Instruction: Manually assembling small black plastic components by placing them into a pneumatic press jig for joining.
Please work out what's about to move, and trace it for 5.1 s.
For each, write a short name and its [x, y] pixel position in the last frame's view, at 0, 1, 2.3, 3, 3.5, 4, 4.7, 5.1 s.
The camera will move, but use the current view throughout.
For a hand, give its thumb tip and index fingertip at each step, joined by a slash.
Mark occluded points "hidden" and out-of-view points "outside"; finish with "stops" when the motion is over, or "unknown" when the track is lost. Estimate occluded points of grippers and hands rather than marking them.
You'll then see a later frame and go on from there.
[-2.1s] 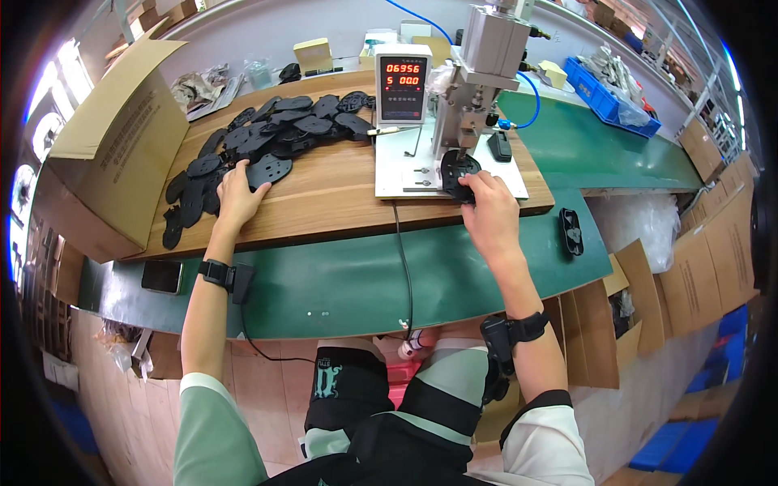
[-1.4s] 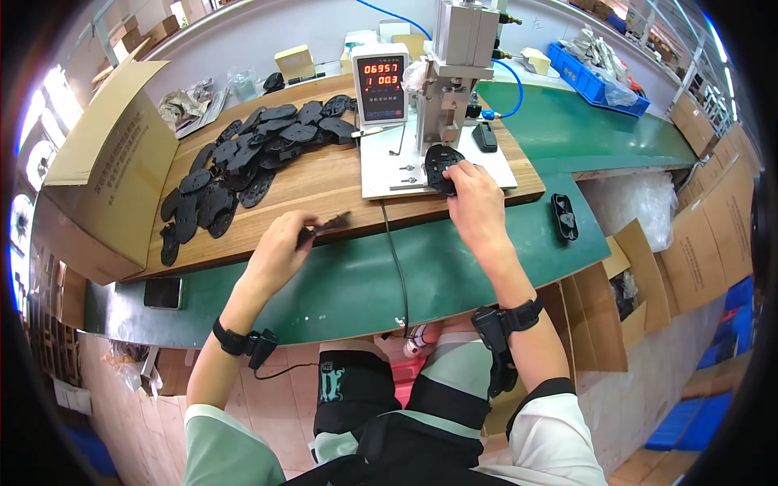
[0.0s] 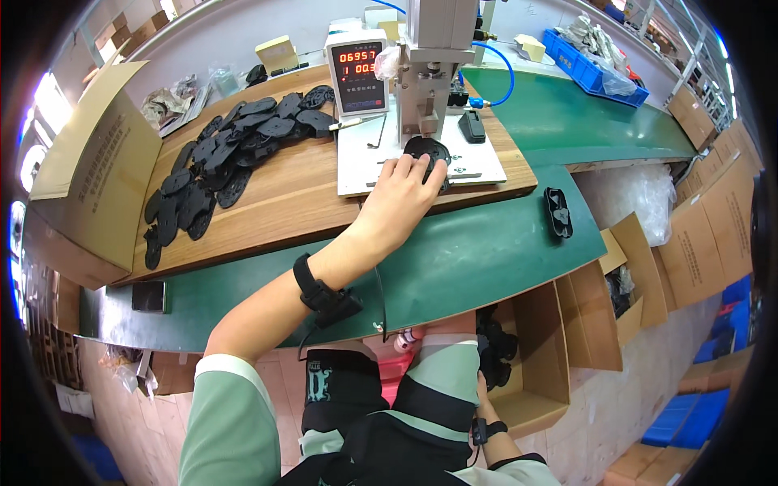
black plastic plate: [427, 160] [426, 156] [423, 163] [489, 361] [491, 367] hidden hidden hidden
black plastic plate: [233, 186] [233, 186] [296, 211] [418, 160] [419, 162] [424, 162] stops
left hand: [410, 193]/[436, 162] [425, 187]/[432, 159] [294, 242]/[302, 213] [406, 193]/[435, 170] [412, 192]/[436, 172] [423, 191]/[440, 166] [373, 196]/[380, 148] [196, 218]/[194, 177]
right hand: [466, 370]/[467, 366] [443, 188]/[437, 165] [442, 190]/[435, 169] [495, 372]/[496, 363] [463, 360]/[464, 356] [471, 323]/[465, 318] [448, 189]/[437, 161] [448, 189]/[436, 160]

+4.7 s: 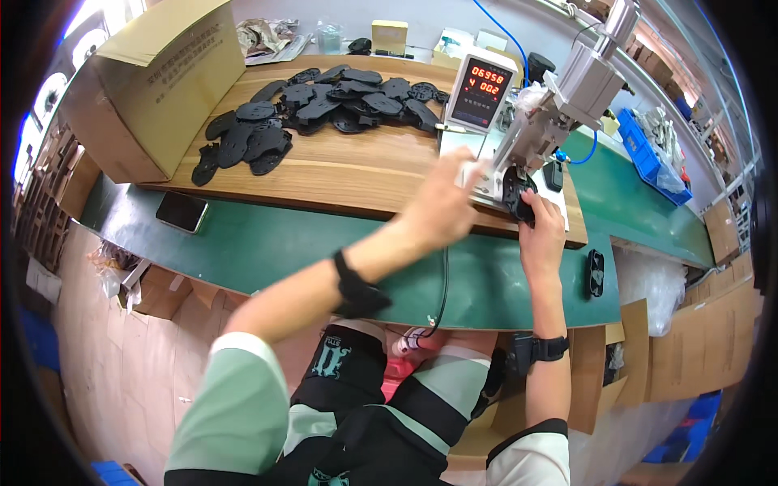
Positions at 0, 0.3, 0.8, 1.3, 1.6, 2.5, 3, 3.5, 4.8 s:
black plastic plate: [519, 194] [519, 193] [518, 192] [514, 190] [511, 190] [481, 404] [484, 404] hidden hidden
black plastic plate: [264, 142] [269, 141] [296, 134] [327, 123] [408, 162] [522, 188] [527, 189] [515, 186] [518, 192]
black plastic plate: [271, 158] [271, 158] [293, 156] [288, 153] [285, 150] [285, 150] [285, 150] [285, 150] [326, 182]
left hand: [466, 201]/[494, 163] [270, 153]/[282, 114] [295, 140]/[307, 121] [309, 137]/[332, 114] [377, 170]/[396, 155] [495, 212]/[521, 198] [502, 213]/[525, 202] [506, 212]/[525, 194] [332, 213]/[324, 174]
right hand: [524, 220]/[525, 193] [525, 220]/[526, 191] [520, 219]/[523, 193] [517, 217]/[521, 192] [516, 216]/[518, 194] [477, 413]/[481, 406] [460, 393]/[463, 390] [522, 275]/[538, 243] [521, 219]/[526, 201]

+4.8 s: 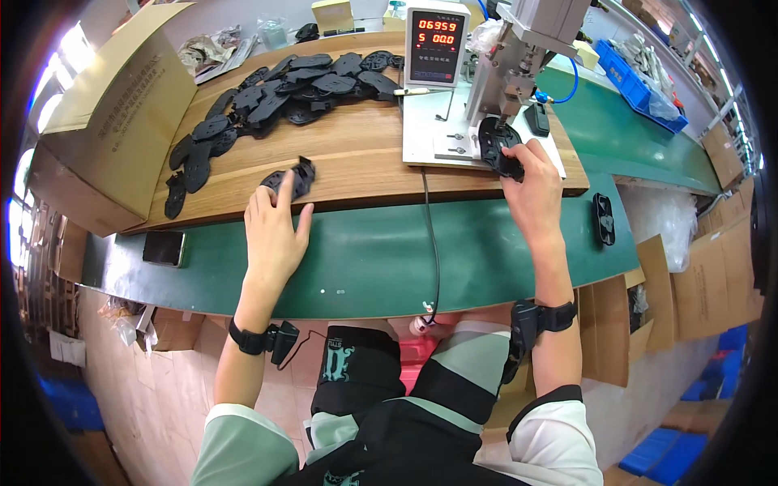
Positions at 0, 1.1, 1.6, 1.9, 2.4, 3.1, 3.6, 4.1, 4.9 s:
black plastic plate: [500, 146] [538, 349] [507, 366] [510, 368] hidden hidden hidden hidden hidden
black plastic plate: [289, 182] [500, 147] [500, 142] [500, 138] [496, 140] [501, 148] [498, 146] [496, 145] [505, 143]
black plastic plate: hidden hidden hidden hidden [208, 129] [208, 129] [208, 129] [273, 113] [488, 140]
left hand: [306, 211]/[288, 174] [480, 176]/[511, 155] [487, 172]/[509, 152] [491, 171]/[510, 150] [485, 168]/[506, 145] [473, 180]/[493, 137] [262, 110]/[235, 117] [272, 124]/[247, 127] [408, 151]/[431, 128]
right hand: [509, 175]/[510, 154] [539, 364]/[544, 355] [497, 376]/[500, 373] [484, 361]/[485, 359] [533, 286]/[542, 265] [510, 174]/[508, 147] [509, 172]/[505, 150] [508, 173]/[504, 151] [516, 172]/[514, 153]

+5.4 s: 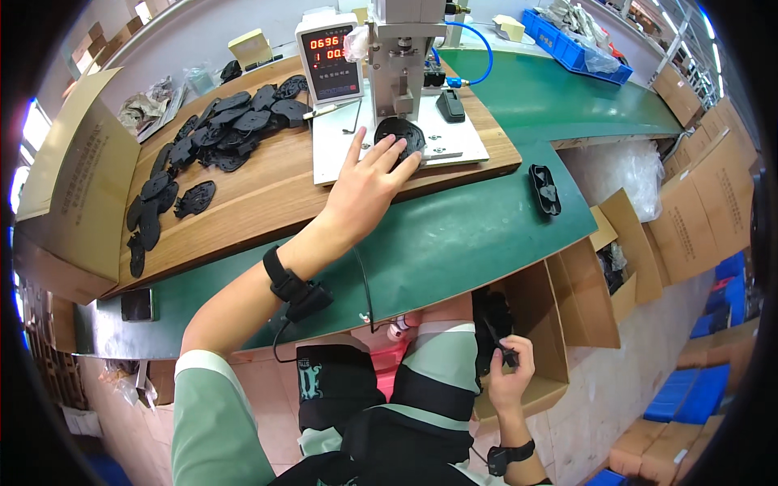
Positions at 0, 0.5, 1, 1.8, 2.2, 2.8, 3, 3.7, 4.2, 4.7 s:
black plastic plate: [501, 341] [495, 357] [494, 344] hidden hidden hidden hidden hidden hidden hidden
black plastic plate: [399, 142] [417, 142] [395, 138] [383, 146] [388, 153] [387, 147] [394, 150] [492, 357] hidden hidden
left hand: [385, 174]/[413, 154] [414, 170]/[437, 150] [396, 182]/[417, 156] [418, 179]/[425, 147] [374, 189]/[386, 149] [297, 206]/[293, 183] [301, 208]/[296, 184] [292, 201]/[293, 178] [297, 214]/[292, 188] [149, 190]/[132, 171]
right hand: [497, 354]/[504, 346] [472, 366]/[476, 364] [474, 354]/[478, 349] [439, 172]/[435, 149] [444, 170]/[437, 150] [442, 173]/[434, 151] [447, 169]/[441, 151] [498, 353]/[501, 353] [467, 328]/[464, 336] [476, 320]/[470, 329]

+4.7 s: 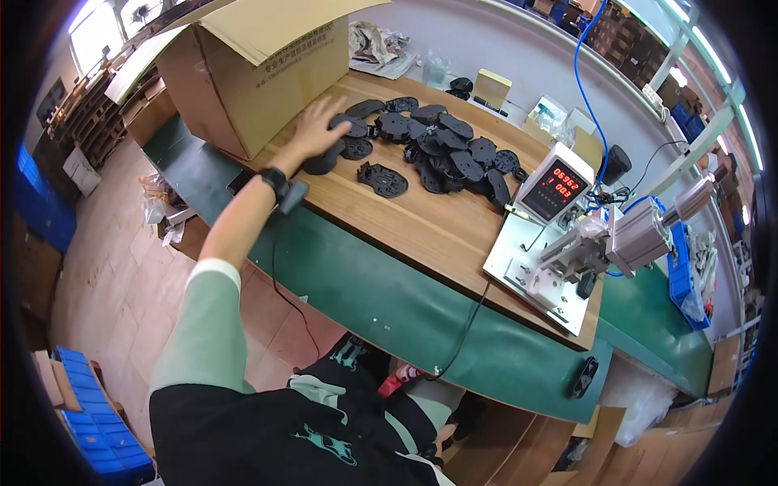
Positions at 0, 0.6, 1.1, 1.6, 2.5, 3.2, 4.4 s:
black plastic plate: [383, 181] [410, 206] [447, 233] stops
black plastic plate: [308, 170] [327, 183] [357, 197] [357, 197] [355, 208] [387, 354] [546, 295]
black plastic plate: [322, 158] [378, 179] [400, 209] [400, 209] [400, 209] [400, 209] [419, 234]
pile of black plastic plates: [441, 147] [444, 154] [444, 159] stops
left hand: [348, 127]/[344, 97] [379, 154]/[377, 135] [416, 106]/[405, 92] [415, 122]/[408, 109] [361, 202]/[360, 176] [362, 345]/[388, 342] [421, 248]/[439, 232]
right hand: [461, 412]/[450, 414] [462, 423]/[449, 423] [459, 433]/[444, 429] [456, 433]/[444, 429] [463, 407]/[453, 405] [400, 370]/[419, 341] [533, 315]/[541, 297]

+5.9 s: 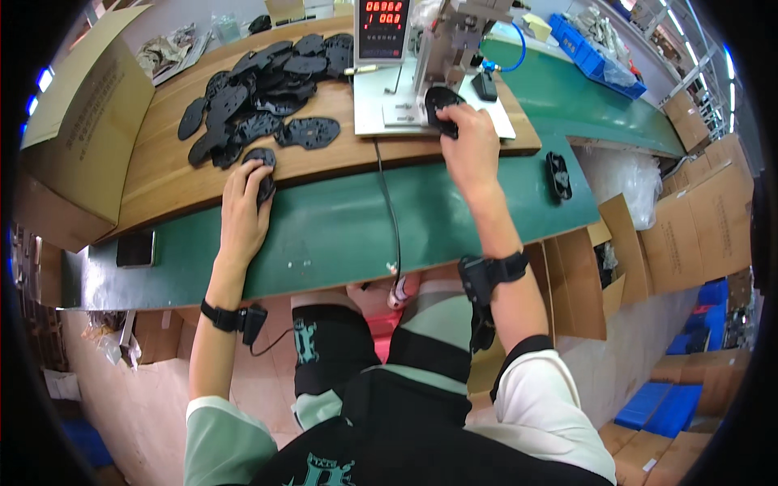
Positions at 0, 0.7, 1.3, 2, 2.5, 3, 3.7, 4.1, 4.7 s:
black plastic plate: [445, 111] [447, 114] [447, 113] [443, 111] [487, 139] [501, 339] hidden hidden hidden
black plastic plate: [260, 174] [263, 181] [265, 184] [286, 159] [414, 104] [444, 105] [447, 112] stops
left hand: [267, 195]/[268, 167] [260, 210]/[269, 174] [260, 211]/[268, 177] [264, 193]/[288, 156] [397, 129]/[426, 108] [438, 129]/[456, 112] [433, 140]/[453, 114] [435, 144]/[450, 106] [404, 138]/[413, 97]
right hand: [452, 133]/[444, 116] [450, 138]/[445, 118] [451, 138]/[444, 117] [442, 132]/[439, 118] [498, 165]/[497, 146] [508, 349]/[509, 342] [481, 316]/[477, 311] [481, 183]/[487, 137] [464, 143]/[457, 122]

